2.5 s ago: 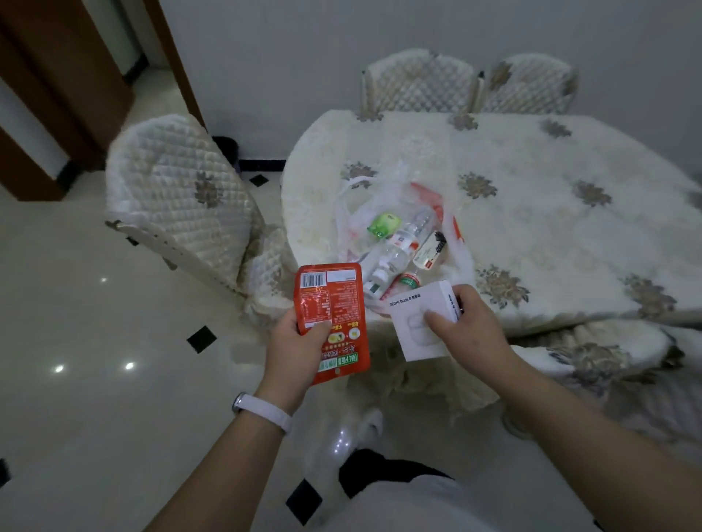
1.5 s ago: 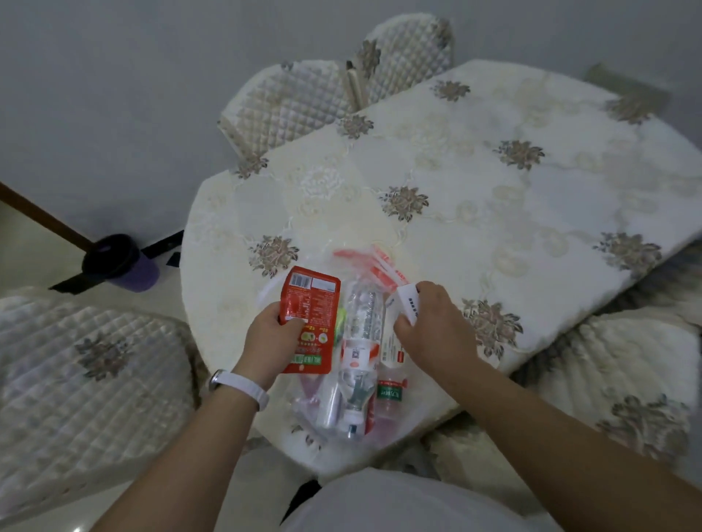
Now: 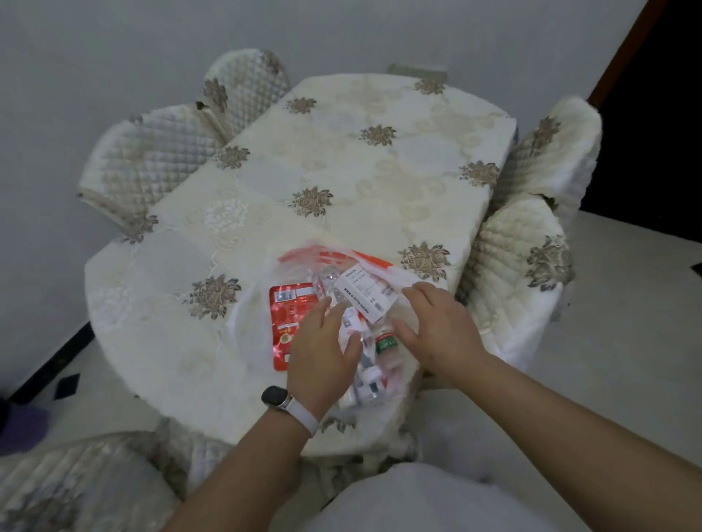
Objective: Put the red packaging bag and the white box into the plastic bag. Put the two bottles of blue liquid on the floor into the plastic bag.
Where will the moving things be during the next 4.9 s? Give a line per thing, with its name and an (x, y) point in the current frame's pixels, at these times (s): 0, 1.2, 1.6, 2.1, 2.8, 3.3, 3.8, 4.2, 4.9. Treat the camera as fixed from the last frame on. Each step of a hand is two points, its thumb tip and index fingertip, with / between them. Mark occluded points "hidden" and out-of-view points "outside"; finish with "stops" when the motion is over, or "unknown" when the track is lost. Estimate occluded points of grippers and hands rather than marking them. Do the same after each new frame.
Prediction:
left hand: (354, 331)/(342, 303) outside outside outside (637, 46)/(623, 45) (541, 22)/(530, 19) (477, 14)/(463, 18) (439, 11)/(426, 18) (355, 35)/(346, 40)
right hand: (398, 322)/(409, 295) outside outside outside (667, 39)/(657, 42) (567, 9)/(559, 12) (489, 7)/(481, 13) (444, 8)/(435, 8) (375, 28)/(375, 33)

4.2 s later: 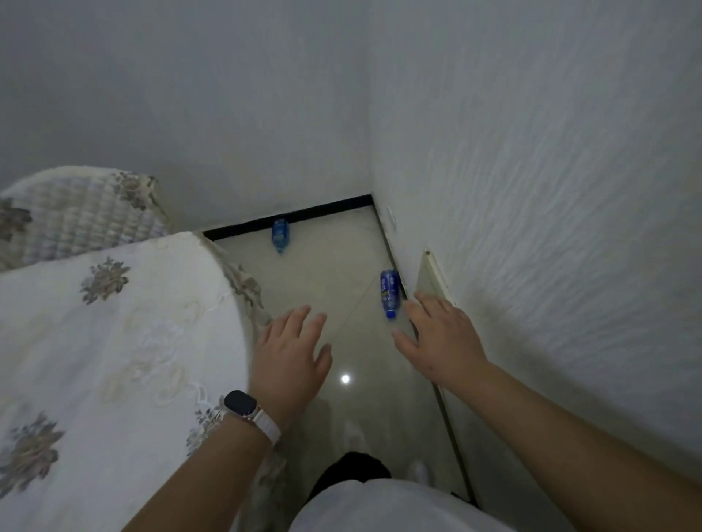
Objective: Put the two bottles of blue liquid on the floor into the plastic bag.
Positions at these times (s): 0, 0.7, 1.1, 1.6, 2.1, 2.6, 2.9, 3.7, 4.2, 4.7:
dark blue round bottle: (389, 293) (389, 293) (389, 293) (389, 293) (391, 294) (368, 269) (337, 249) (310, 239) (306, 213) (245, 151)
light blue square bottle: (281, 235) (281, 235) (281, 235) (281, 235) (281, 235) (281, 235) (281, 235) (282, 232) (273, 213) (213, 167)
left hand: (325, 347)/(319, 323) (312, 208)/(310, 201) (329, 209)/(326, 203) (343, 246)/(343, 240) (346, 260)/(345, 253) (327, 249)/(326, 244) (302, 244)/(298, 240) (288, 238)/(275, 236) (281, 216)/(269, 216) (226, 169)/(209, 171)
right hand: (396, 328)/(407, 300) (366, 211)/(381, 212) (372, 229)/(383, 224) (377, 267)/(390, 263) (379, 285)/(396, 282) (358, 265)/(370, 263) (329, 247)/(338, 241) (303, 238)/(311, 231) (297, 212)/(305, 204) (236, 153)/(244, 143)

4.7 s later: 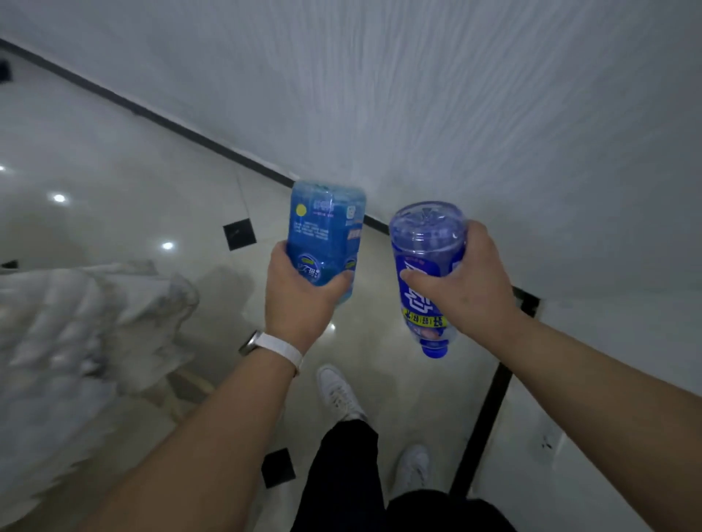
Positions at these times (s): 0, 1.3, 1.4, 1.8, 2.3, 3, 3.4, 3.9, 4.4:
dark blue round bottle: (429, 276) outside outside outside outside hidden outside hidden hidden
light blue square bottle: (326, 241) outside hidden outside outside hidden outside hidden hidden

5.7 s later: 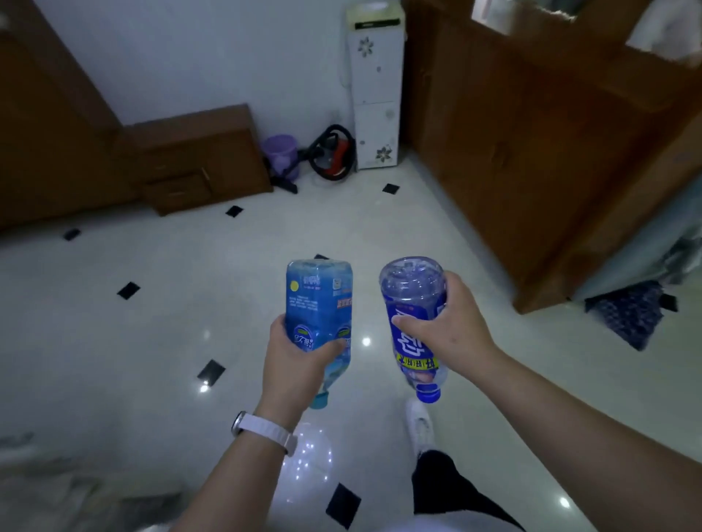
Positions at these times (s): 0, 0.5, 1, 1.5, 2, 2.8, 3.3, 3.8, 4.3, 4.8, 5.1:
dark blue round bottle: (417, 326) (291, 239) (136, 283) outside outside outside outside outside outside outside outside
light blue square bottle: (318, 326) (203, 211) outside outside outside outside outside stops
left hand: (344, 343)/(306, 315) (236, 266)/(190, 260) (63, 322)/(7, 333) outside outside outside outside outside outside outside outside
right hand: (391, 322)/(420, 280) (270, 229)/(278, 196) (89, 288)/(86, 253) outside outside outside outside outside outside outside outside

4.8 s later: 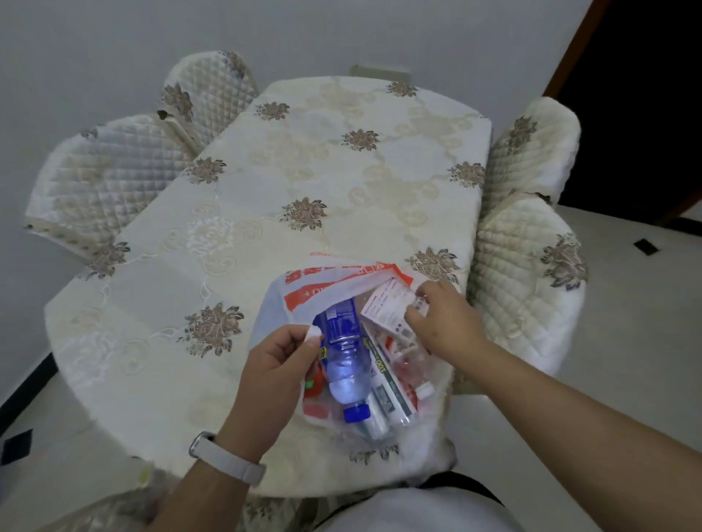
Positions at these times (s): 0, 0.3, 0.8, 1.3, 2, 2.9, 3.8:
left hand: (313, 338)/(324, 343) (329, 354)/(333, 359) (427, 380)/(426, 379) (459, 357)/(441, 337) (432, 370)/(429, 346) (442, 353)/(429, 336) (433, 361)/(422, 343)
right hand: (409, 305)/(416, 292) (450, 341)/(454, 327) (461, 330)/(453, 321) (487, 333)/(480, 336) (452, 319)/(449, 317) (456, 311)/(457, 314) (448, 333)/(466, 338)

